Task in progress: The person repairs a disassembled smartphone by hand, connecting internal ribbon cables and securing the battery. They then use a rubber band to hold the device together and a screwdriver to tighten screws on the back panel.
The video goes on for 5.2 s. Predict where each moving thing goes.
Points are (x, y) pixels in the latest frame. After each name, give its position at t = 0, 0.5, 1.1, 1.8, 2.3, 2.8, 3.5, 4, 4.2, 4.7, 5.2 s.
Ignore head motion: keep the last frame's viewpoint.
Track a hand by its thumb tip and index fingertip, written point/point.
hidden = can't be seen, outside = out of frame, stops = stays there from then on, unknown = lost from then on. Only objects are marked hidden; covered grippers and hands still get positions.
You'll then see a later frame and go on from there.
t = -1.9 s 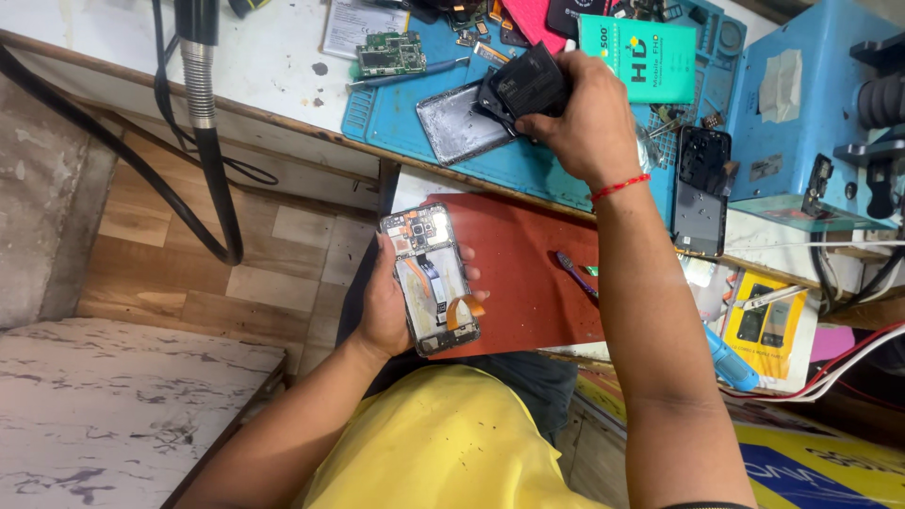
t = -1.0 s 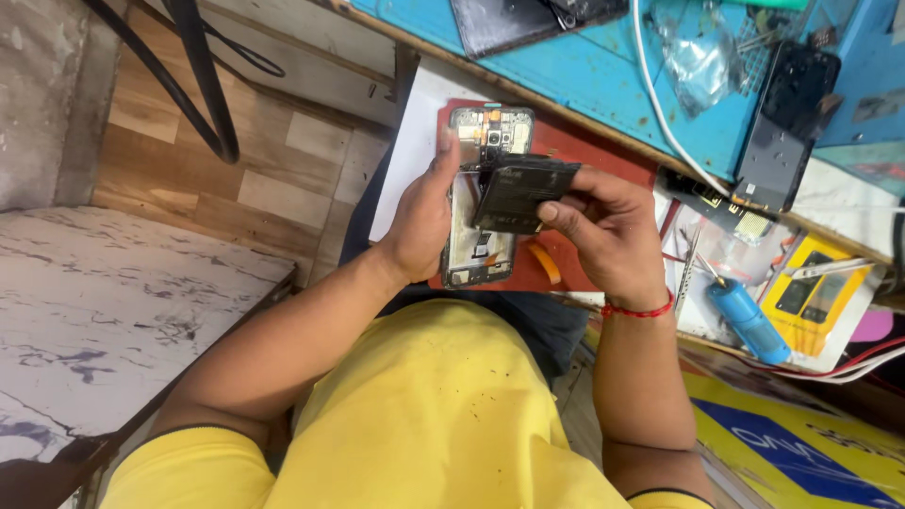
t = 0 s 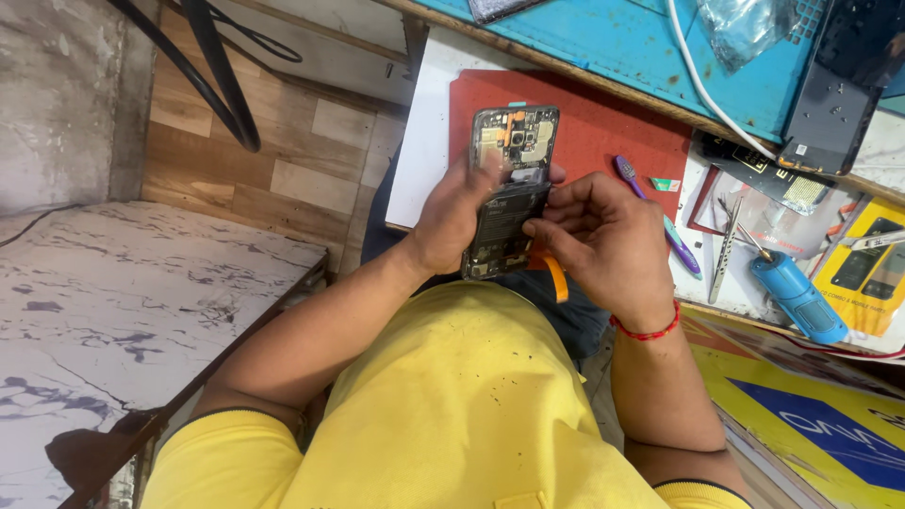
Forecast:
disassembled smartphone: (506, 191) (508, 200) (525, 193) (533, 237) (531, 250) (534, 255) (551, 253) (596, 215) (606, 218) (610, 206) (629, 216)
black phone battery: (506, 223) (512, 228) (523, 219) (526, 257) (523, 269) (522, 274) (536, 272) (578, 232) (588, 237) (591, 224) (608, 235)
left hand: (489, 158)/(545, 159) (520, 209)/(545, 173) (514, 219)/(519, 216) (531, 273)/(532, 242) (543, 286)/(538, 242) (539, 287)/(530, 242) (548, 286)/(542, 240) (604, 250)/(607, 187) (610, 255)/(614, 188) (620, 242)/(615, 176) (644, 251)/(636, 189)
right hand: (535, 223)/(554, 207) (543, 248)/(540, 232) (546, 274)/(551, 221) (557, 254)/(561, 249) (554, 263)/(567, 276) (566, 257)/(570, 246) (586, 248)/(586, 235) (638, 211)/(642, 191) (659, 227)/(657, 199) (629, 226)/(650, 190) (672, 225)/(683, 194)

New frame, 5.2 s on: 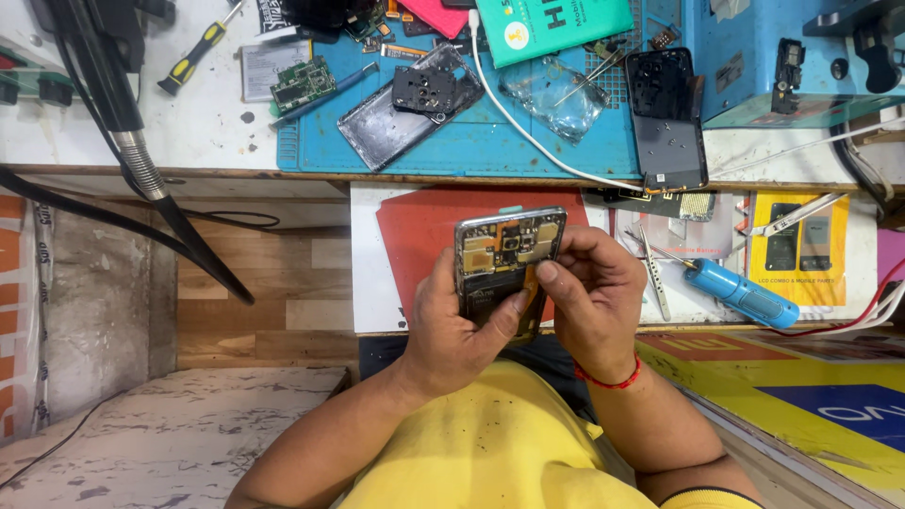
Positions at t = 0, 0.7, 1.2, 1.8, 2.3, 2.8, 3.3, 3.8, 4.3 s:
disassembled smartphone: (506, 273) (513, 279) (518, 285) (510, 290) (478, 282) (498, 292) (493, 289) stops
black phone battery: (496, 293) (502, 296) (505, 299) (503, 311) (497, 311) (492, 311) (486, 306) stops
left hand: (520, 298)/(503, 252) (530, 300)/(513, 259) (535, 307)/(526, 257) (530, 309)/(522, 271) (501, 292)/(495, 259) (512, 312)/(495, 272) (507, 303)/(493, 259) (499, 300)/(491, 253) (498, 301)/(488, 253)
right hand: (546, 270)/(547, 243) (555, 278)/(555, 254) (556, 278)/(559, 256) (541, 274)/(538, 260) (512, 284)/(523, 272) (530, 280)/(529, 240) (522, 276)/(525, 231) (520, 271)/(515, 231) (515, 276)/(509, 238)

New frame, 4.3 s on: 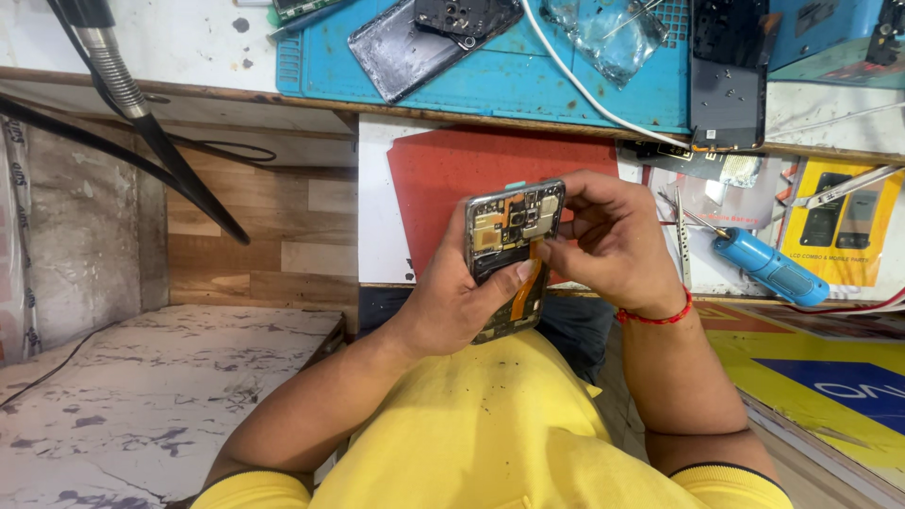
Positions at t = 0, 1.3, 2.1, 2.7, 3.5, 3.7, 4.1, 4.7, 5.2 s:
disassembled smartphone: (512, 257) (525, 259) (531, 270) (533, 273) (511, 279) (509, 278) (518, 277) (522, 277) (525, 279)
black phone battery: (503, 276) (512, 282) (518, 288) (520, 290) (505, 304) (501, 307) (507, 307) stops
left hand: (525, 268)/(517, 215) (534, 274)/(515, 215) (538, 292)/(524, 227) (539, 293)/(526, 227) (511, 282)/(513, 225) (507, 277)/(502, 218) (518, 284)/(510, 225) (522, 274)/(515, 229) (524, 287)/(514, 229)
right hand: (545, 242)/(542, 200) (539, 251)/(545, 202) (543, 268)/(557, 219) (550, 268)/(562, 226) (555, 272)/(588, 210) (530, 270)/(541, 255) (535, 283)/(543, 274) (558, 275)/(586, 233) (541, 265)/(584, 210)

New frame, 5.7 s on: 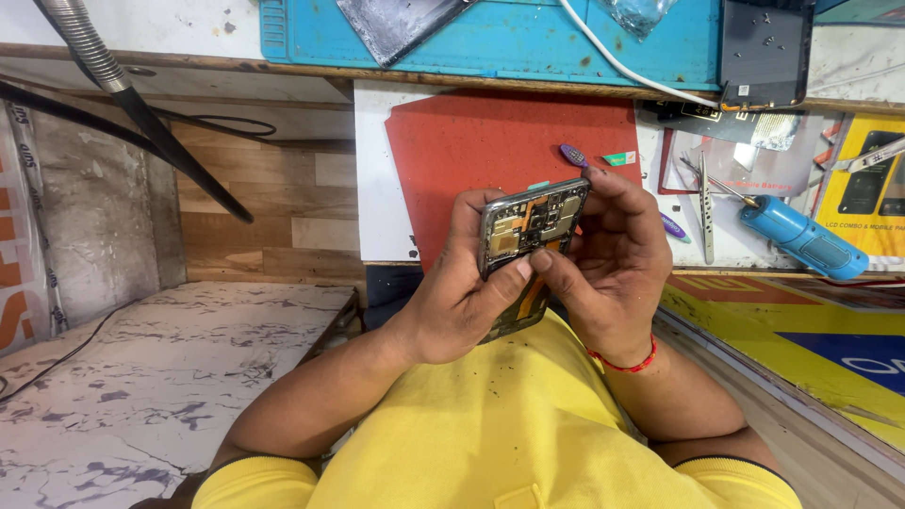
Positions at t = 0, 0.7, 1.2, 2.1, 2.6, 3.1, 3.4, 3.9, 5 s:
disassembled smartphone: (529, 256) (529, 260) (523, 260) (527, 266) (526, 263) (513, 268) (516, 261) (505, 252) (440, 192)
black phone battery: (518, 287) (520, 290) (512, 287) (516, 291) (515, 288) (509, 295) (508, 288) (500, 280) (456, 208)
left hand: (525, 264)/(513, 202) (523, 265)/(520, 211) (522, 269)/(509, 215) (525, 279)/(514, 220) (521, 274)/(514, 220) (513, 267)/(509, 209) (517, 267)/(505, 203) (509, 258)/(500, 200) (437, 208)/(439, 118)
right hand: (539, 254)/(589, 182) (547, 252)/(587, 182) (536, 253)/(575, 185) (539, 260)/(581, 197) (536, 255)/(582, 194) (538, 252)/(561, 182) (527, 243)/(550, 183) (506, 243)/(531, 183) (497, 219)/(480, 193)

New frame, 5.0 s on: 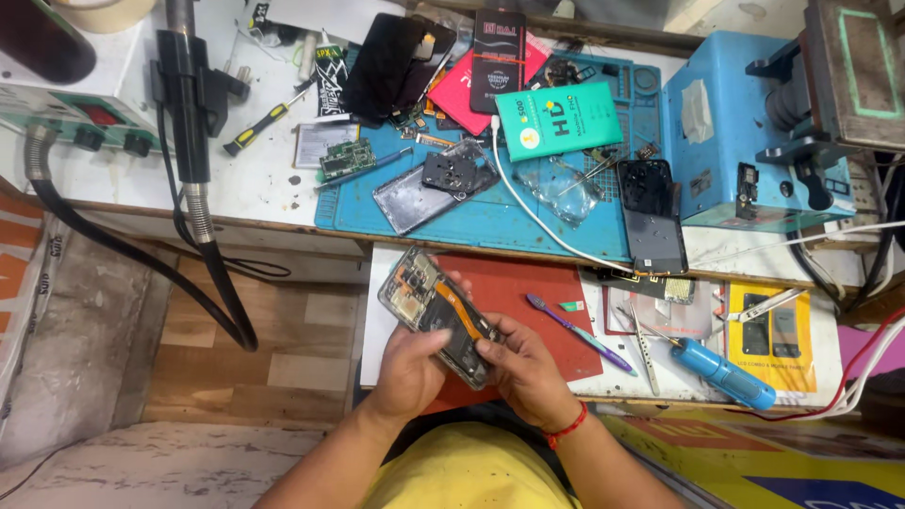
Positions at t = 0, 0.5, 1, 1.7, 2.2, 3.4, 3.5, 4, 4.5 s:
disassembled smartphone: (441, 318) (439, 366) (425, 343) (431, 320) (439, 317) (446, 307) stops
left hand: (442, 329)/(444, 267) (419, 376)/(447, 312) (411, 360)/(424, 283) (430, 323)/(416, 278) (456, 310)/(438, 282) (466, 294)/(451, 276) (465, 295)/(451, 277) (465, 300)/(449, 278) (465, 291)/(454, 274)
right hand: (484, 340)/(468, 321) (481, 374)/(452, 371) (474, 350)/(443, 339) (464, 348)/(469, 330) (480, 337)/(481, 324) (489, 314)/(486, 308) stops

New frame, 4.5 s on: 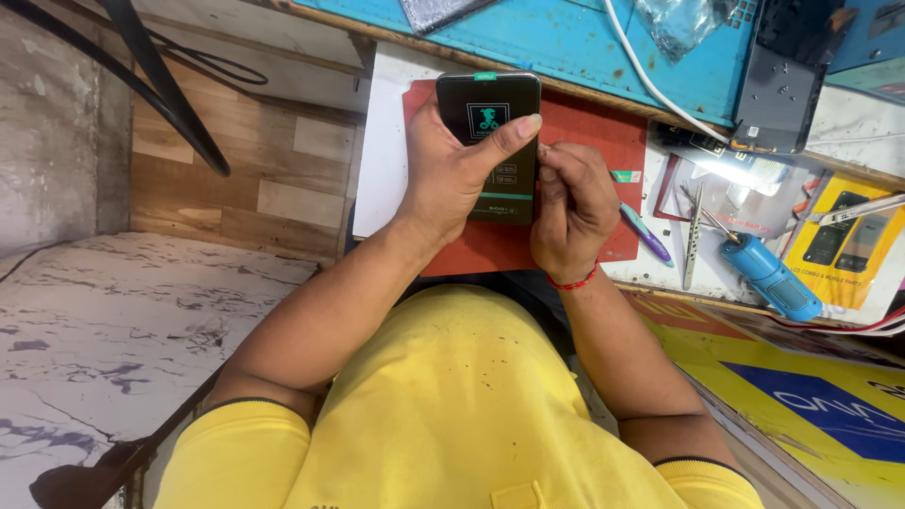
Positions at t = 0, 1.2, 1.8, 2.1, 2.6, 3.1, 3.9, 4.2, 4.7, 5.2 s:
disassembled smartphone: (491, 147) (485, 145) (503, 157) (469, 163) (403, 124) (437, 142) (436, 159) (443, 171) (434, 172) (416, 167)
left hand: (530, 122)/(515, 95) (527, 118)/(515, 100) (463, 142)/(472, 103) (478, 168)/(498, 163) (409, 118)/(435, 98) (440, 142)/(466, 125) (441, 166)/(461, 147) (449, 174)/(474, 158) (438, 174)/(469, 164) (419, 167)/(434, 119)
right hand: (548, 163)/(542, 154) (540, 169)/(540, 151) (533, 190)/(507, 167) (493, 217)/(486, 172) (655, 166)/(640, 183) (730, 163)/(719, 168) outside outside outside outside

